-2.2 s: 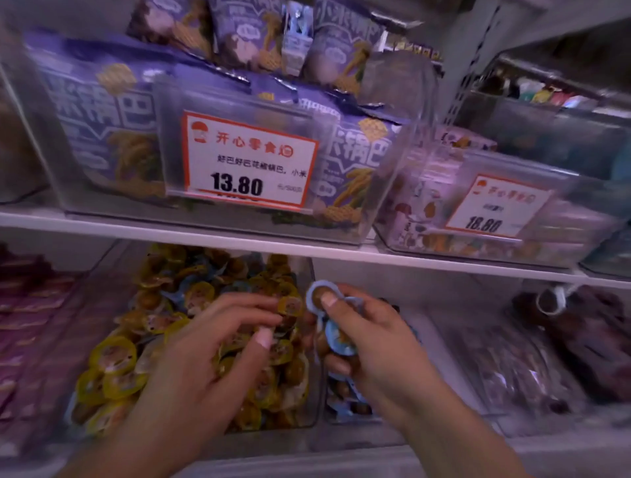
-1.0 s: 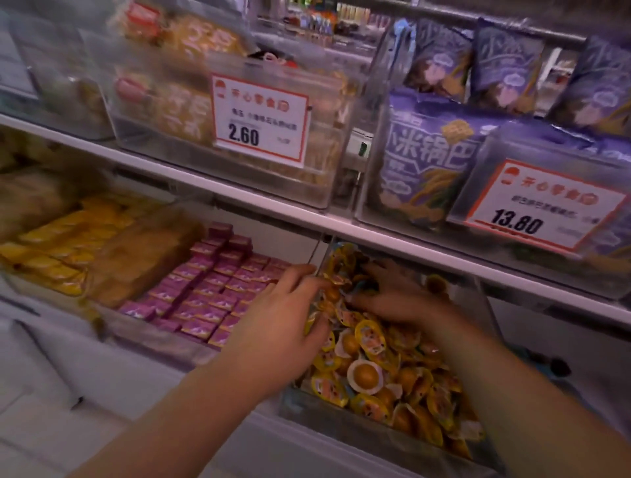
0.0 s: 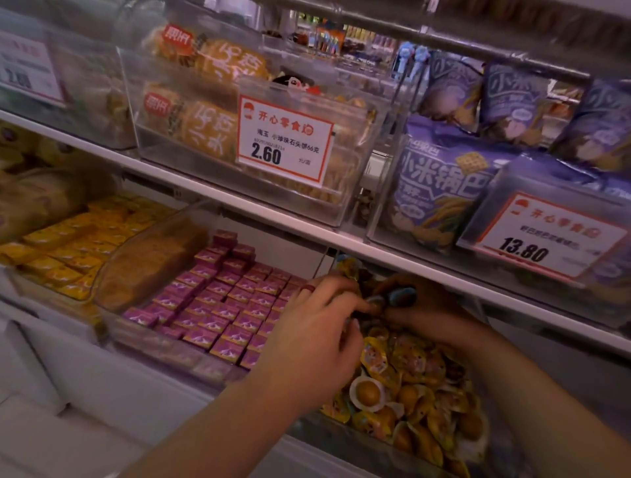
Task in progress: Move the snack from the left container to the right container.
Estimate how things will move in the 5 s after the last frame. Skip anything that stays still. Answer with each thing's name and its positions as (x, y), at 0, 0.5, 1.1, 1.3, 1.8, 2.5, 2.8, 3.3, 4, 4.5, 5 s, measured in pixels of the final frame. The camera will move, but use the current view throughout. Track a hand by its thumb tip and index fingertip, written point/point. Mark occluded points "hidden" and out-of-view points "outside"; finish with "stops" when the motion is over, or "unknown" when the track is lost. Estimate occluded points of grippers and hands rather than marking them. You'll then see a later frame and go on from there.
bunch of blue snack cups: (396, 297) (399, 358) (402, 346) (434, 319) (436, 346) (462, 377) (537, 375) hidden hidden hidden hidden
bunch of blue snack cups: hidden hidden hidden hidden hidden hidden hidden hidden hidden (383, 299) (399, 326)
left hand: (357, 321)/(370, 307) (390, 367)/(399, 326) (376, 325)/(386, 308) (383, 316)/(387, 297) (384, 375)/(369, 350) (487, 399)/(483, 317) (490, 383)/(491, 343) (409, 347)/(412, 333) (352, 335)/(355, 309) (351, 333)/(356, 313) (380, 323)/(387, 292)
right hand: (371, 315)/(373, 297) (404, 372)/(398, 336) (393, 352)/(390, 331) (422, 322)/(429, 309) (423, 320)/(419, 324) (447, 354)/(436, 339) (536, 354)/(529, 348) (520, 330)/(503, 333) (366, 319)/(374, 284) (360, 313)/(373, 292) (388, 312)/(376, 293)

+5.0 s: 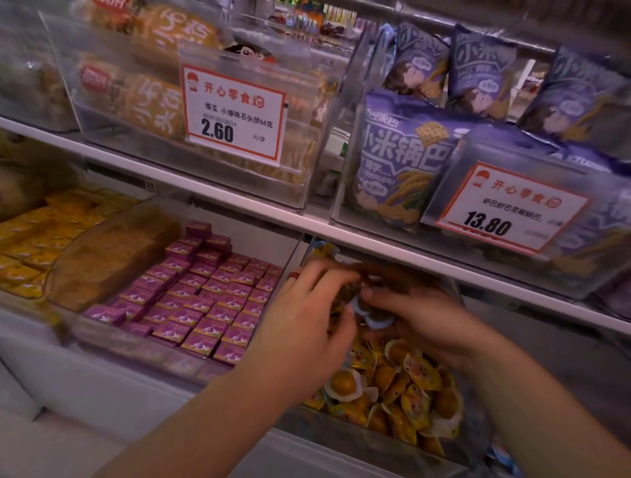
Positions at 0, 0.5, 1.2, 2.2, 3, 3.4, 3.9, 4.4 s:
bunch of blue snack cups: (373, 309) (397, 338) (401, 329) hidden hidden hidden hidden hidden
left hand: (351, 307)/(357, 276) (382, 367)/(380, 322) (372, 313)/(371, 310) (355, 340)/(354, 332) (302, 326)/(310, 315) (314, 328)/(331, 329) (335, 319)/(346, 309) (336, 283)/(339, 290)
right hand: (361, 297)/(350, 278) (393, 316)/(380, 306) (406, 304)/(382, 309) (550, 325)/(532, 336) (360, 348)/(350, 324) (323, 402)/(311, 372) (347, 364)/(366, 354) (345, 366)/(335, 336)

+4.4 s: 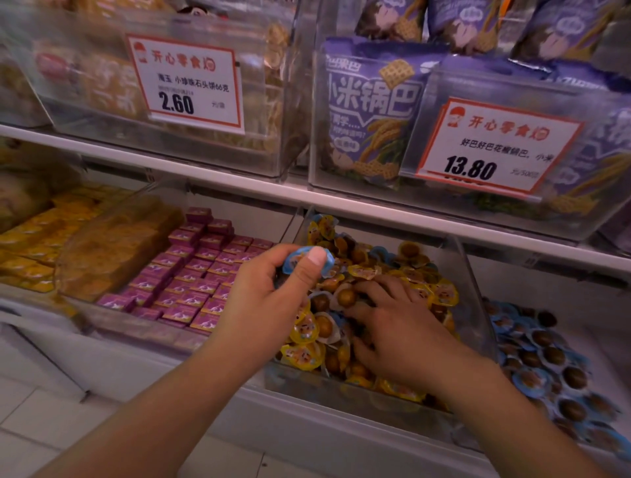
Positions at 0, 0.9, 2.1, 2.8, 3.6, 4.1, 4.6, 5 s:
blue snack cup: (308, 261) (302, 258) (302, 259) (330, 266) hidden hidden hidden hidden
blue snack cup: hidden (375, 273) (328, 318) (380, 280) hidden hidden hidden hidden
left hand: (318, 249)/(326, 257) (314, 247)/(321, 256) (309, 240)/(322, 259) (344, 256)/(348, 256) (429, 310)/(430, 289) (316, 279)/(317, 257) (283, 282)/(286, 243) (300, 288)/(312, 258)
right hand: (346, 332)/(337, 305) (352, 282)/(354, 269) (307, 336)/(313, 310) (389, 270)/(372, 274) (553, 272)/(536, 276) (409, 260)/(401, 244) (310, 225)/(313, 238) (328, 287)/(310, 271)

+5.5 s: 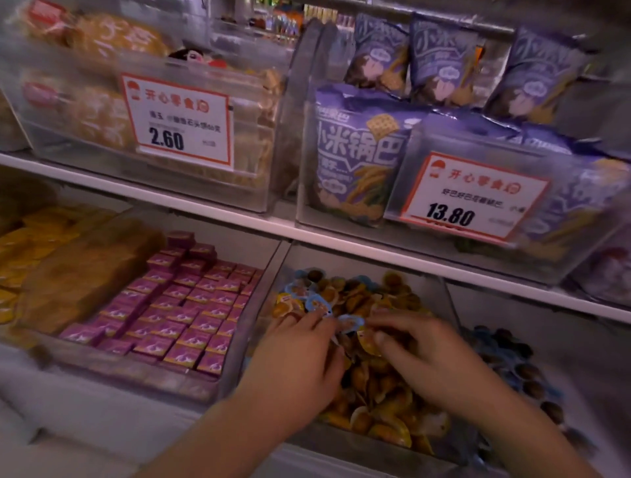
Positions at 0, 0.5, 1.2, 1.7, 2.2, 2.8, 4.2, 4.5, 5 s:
bunch of blue snack cups: hidden hidden hidden (330, 330) (384, 323) (532, 365) hidden hidden hidden
left hand: (342, 348)/(348, 327) (351, 321)/(349, 298) (359, 363)/(359, 314) (341, 332)/(345, 317) (386, 331)/(401, 292) (426, 370)/(424, 332) (255, 383)/(273, 359) (253, 354)/(273, 326) (253, 355)/(274, 327)
right hand: (372, 336)/(353, 320) (375, 327)/(363, 303) (381, 305)/(374, 297) (372, 322)/(369, 322) (387, 292)/(345, 291) (514, 322)/(502, 326) (312, 370)/(308, 365) (242, 411)/(252, 357) (248, 444)/(237, 387)

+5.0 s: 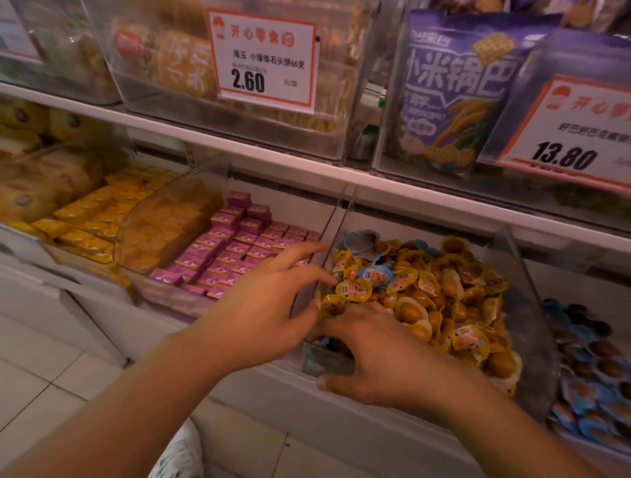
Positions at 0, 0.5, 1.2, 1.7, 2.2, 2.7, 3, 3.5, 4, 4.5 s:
bunch of blue snack cups: (330, 344) (347, 328) (367, 287) (359, 313) (376, 284) (552, 308) (613, 324) hidden hidden hidden
left hand: (319, 304)/(337, 280) (328, 288)/(341, 276) (384, 253)/(398, 255) (374, 287)/(383, 268) (363, 263)/(377, 242) (553, 338)/(524, 257) (477, 309)/(472, 294) (370, 267)/(370, 252) (334, 266)/(334, 228) (334, 268)/(336, 239)
right hand: (313, 382)/(300, 333) (319, 349)/(325, 328) (401, 288)/(376, 255) (369, 298)/(357, 259) (416, 273)/(402, 266) (522, 275)/(518, 275) (615, 293)/(606, 292) (544, 270)/(519, 258) (336, 249)/(345, 235) (345, 253)/(349, 238)

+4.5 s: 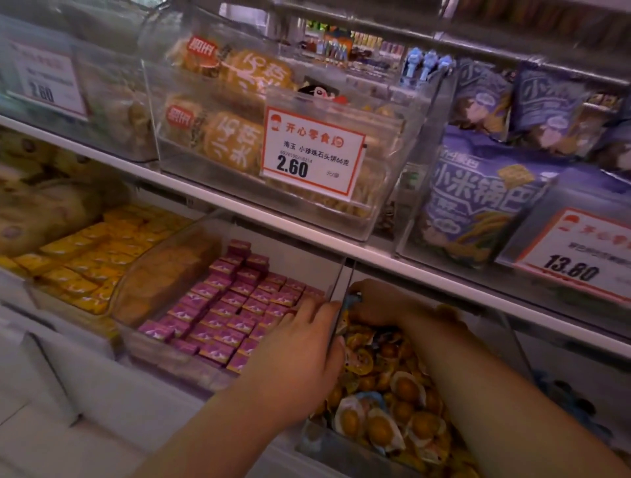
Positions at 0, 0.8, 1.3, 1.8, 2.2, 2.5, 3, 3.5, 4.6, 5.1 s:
bunch of blue snack cups: hidden (450, 369) (475, 363) (441, 362) (418, 361) (460, 355) (549, 397) hidden hidden hidden
blue snack cup: hidden hidden (398, 351) (385, 396) (396, 356) (401, 335) hidden hidden hidden hidden
left hand: (343, 337)/(345, 306) (422, 397)/(420, 349) (405, 356)/(417, 349) (401, 425)/(405, 378) (403, 359)/(405, 356) (408, 323)/(412, 328) (567, 465)/(520, 342) (394, 360)/(394, 353) (372, 408)/(366, 372) (390, 353)/(384, 347)
right hand: (344, 313)/(347, 297) (429, 375)/(420, 328) (469, 352)/(454, 334) (438, 346)/(420, 320) (409, 365)/(397, 330) (471, 327)/(455, 317) (540, 363)/(534, 350) (607, 378)/(591, 373) (411, 393)/(394, 391) (365, 438)/(363, 427)

